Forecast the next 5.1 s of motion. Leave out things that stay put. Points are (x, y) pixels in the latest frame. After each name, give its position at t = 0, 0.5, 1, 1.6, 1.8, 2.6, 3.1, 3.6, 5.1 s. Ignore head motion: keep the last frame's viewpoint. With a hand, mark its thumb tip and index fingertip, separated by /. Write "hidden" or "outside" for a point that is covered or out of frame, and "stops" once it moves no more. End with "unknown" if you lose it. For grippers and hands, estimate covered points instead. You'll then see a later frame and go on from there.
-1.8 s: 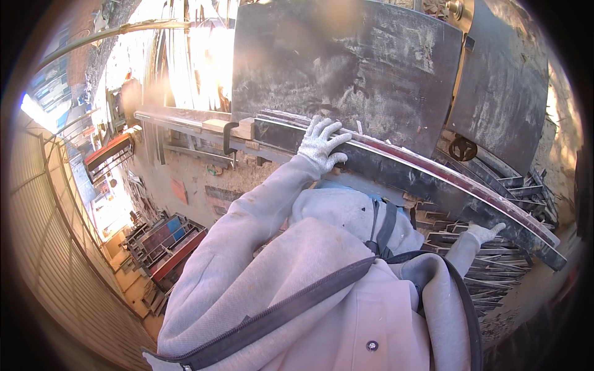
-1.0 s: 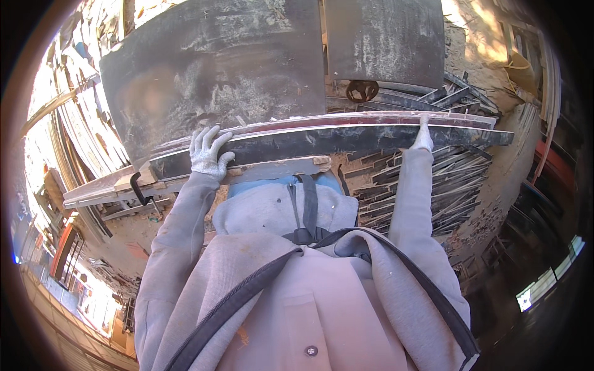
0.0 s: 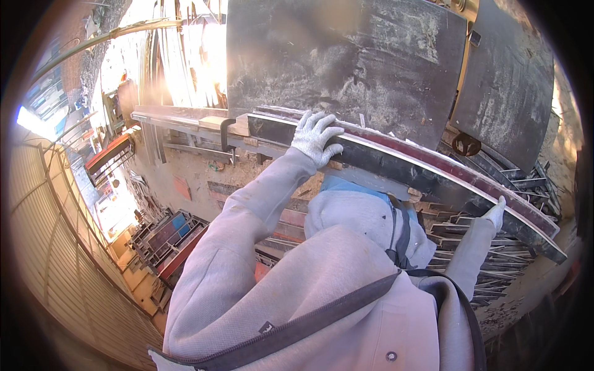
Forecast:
dark sliding saw table with fence: (342, 63) (342, 63) (352, 60) (355, 59) (351, 53) (365, 42) (361, 49) (362, 57) (354, 77)
long stack of black and red plywood strips: (416, 167) (424, 173) (432, 173) (430, 166) (432, 163) (437, 157) (440, 156) (439, 156) (509, 190)
left hand: (339, 150)/(340, 131) (334, 145)/(337, 127) (341, 140)/(335, 117) (344, 132)/(338, 116) (344, 128)/(336, 113) (346, 125)/(337, 112) (353, 171)/(363, 136) (349, 159)/(367, 146) (352, 156)/(349, 117)
right hand: (501, 193)/(491, 208) (510, 210)/(501, 197) (510, 213)/(504, 195) (509, 206)/(498, 191) (483, 197)/(497, 198) (482, 188)/(495, 165) (482, 187)/(496, 163) (483, 186)/(495, 164) (488, 198)/(497, 171)

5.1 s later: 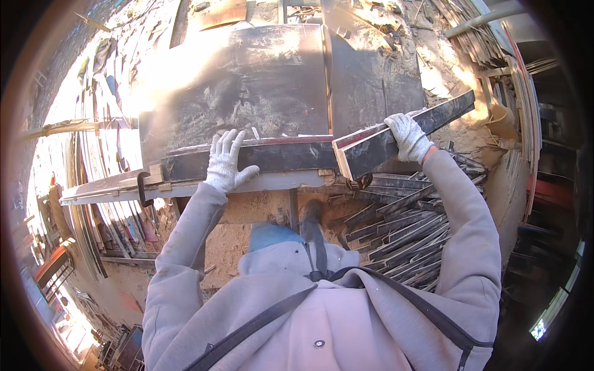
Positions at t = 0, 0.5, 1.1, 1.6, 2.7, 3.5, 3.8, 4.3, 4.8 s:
dark sliding saw table with fence: (237, 93) (235, 107) (233, 125) (237, 129) stops
long stack of black and red plywood strips: (407, 130) (399, 104) (401, 115) (404, 111) (405, 114) (401, 108) (370, 122) (319, 152) (316, 150)
short stack of plywood strips: (249, 158) (248, 187) (248, 203) (249, 201) (253, 123) (221, 94) stops
left hand: (256, 172)/(243, 137) (241, 201)/(241, 170) (244, 216)/(245, 186) (249, 214)/(251, 186) (231, 138)/(237, 115) (316, 108)/(289, 104) (243, 146)/(246, 146) (163, 188)/(169, 185) (166, 180)/(171, 180)
right hand: (395, 151)/(386, 122) (392, 125)/(382, 91) (397, 133)/(387, 102) (402, 132)/(389, 102) (398, 134)/(386, 101) (384, 129)/(375, 98) (317, 157)/(301, 124) (394, 149)/(384, 119) (388, 142)/(378, 115)

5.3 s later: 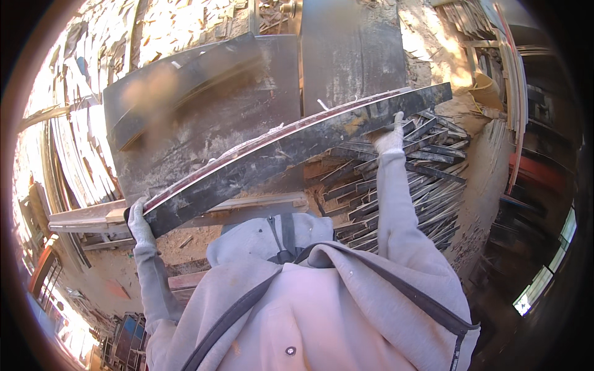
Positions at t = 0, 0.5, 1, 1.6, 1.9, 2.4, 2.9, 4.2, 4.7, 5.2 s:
dark sliding saw table with fence: (206, 122) (206, 122) (206, 122) (206, 122) (206, 122) (206, 122) (214, 114) (219, 113) (222, 105) (216, 98)
long stack of black and red plywood strips: (295, 144) (297, 169) (296, 172) (298, 182) (298, 182) (297, 182) (300, 175) (300, 169) stops
left hand: (136, 204)/(143, 199) (153, 172)/(156, 173) (233, 193)/(228, 170) (221, 196)/(220, 176) (224, 198)/(221, 177) (223, 199)/(219, 177) (230, 192)/(224, 174) (227, 183)/(223, 172) (225, 179)/(221, 167) (224, 177)/(220, 166)
right hand: (403, 111)/(379, 108) (397, 159)/(388, 151) (387, 168)/(379, 159) (380, 171)/(368, 167) (389, 158)/(388, 178) (389, 158)/(386, 180) (393, 164)/(382, 158) (371, 166)/(371, 142) stops

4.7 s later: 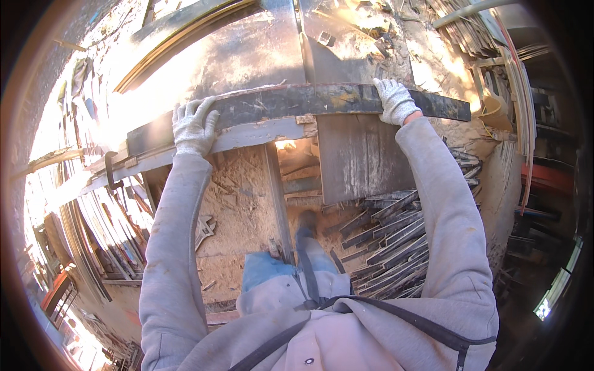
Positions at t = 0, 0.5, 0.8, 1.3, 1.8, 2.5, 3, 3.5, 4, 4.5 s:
dark sliding saw table with fence: (221, 54) (217, 49) (215, 44) (218, 91) (227, 195) stops
long stack of black and red plywood strips: (302, 100) (300, 98) (396, 98) (398, 149) (403, 163) (403, 163) (403, 163) hidden hidden hidden
short stack of plywood strips: hidden hidden (222, 106) (224, 163) (248, 253) (222, 214) (212, 211) stops
black plywood offcut strips: hidden hidden hidden hidden hidden hidden hidden (329, 242) (273, 252) (279, 266)
dusty gray-black plywood strip: hidden hidden hidden hidden hidden hidden hidden (414, 182) (398, 156) (332, 239)
left hand: (215, 113)/(213, 97) (215, 110)/(212, 97) (215, 106)/(212, 92) (225, 164)/(219, 145) (253, 259)/(238, 232) (215, 227)/(200, 205) (252, 259)/(225, 240) (296, 259)/(296, 241) (218, 259)/(218, 252) (219, 264)/(208, 257)
right hand: (383, 110)/(376, 80) (384, 105)/(377, 79) (383, 107)/(383, 77) (384, 162)/(405, 128) (311, 236)/(319, 230) (299, 199)/(316, 175) (392, 177)/(413, 140) (333, 257)/(327, 245) (403, 201)/(429, 177) (382, 245)/(386, 229)

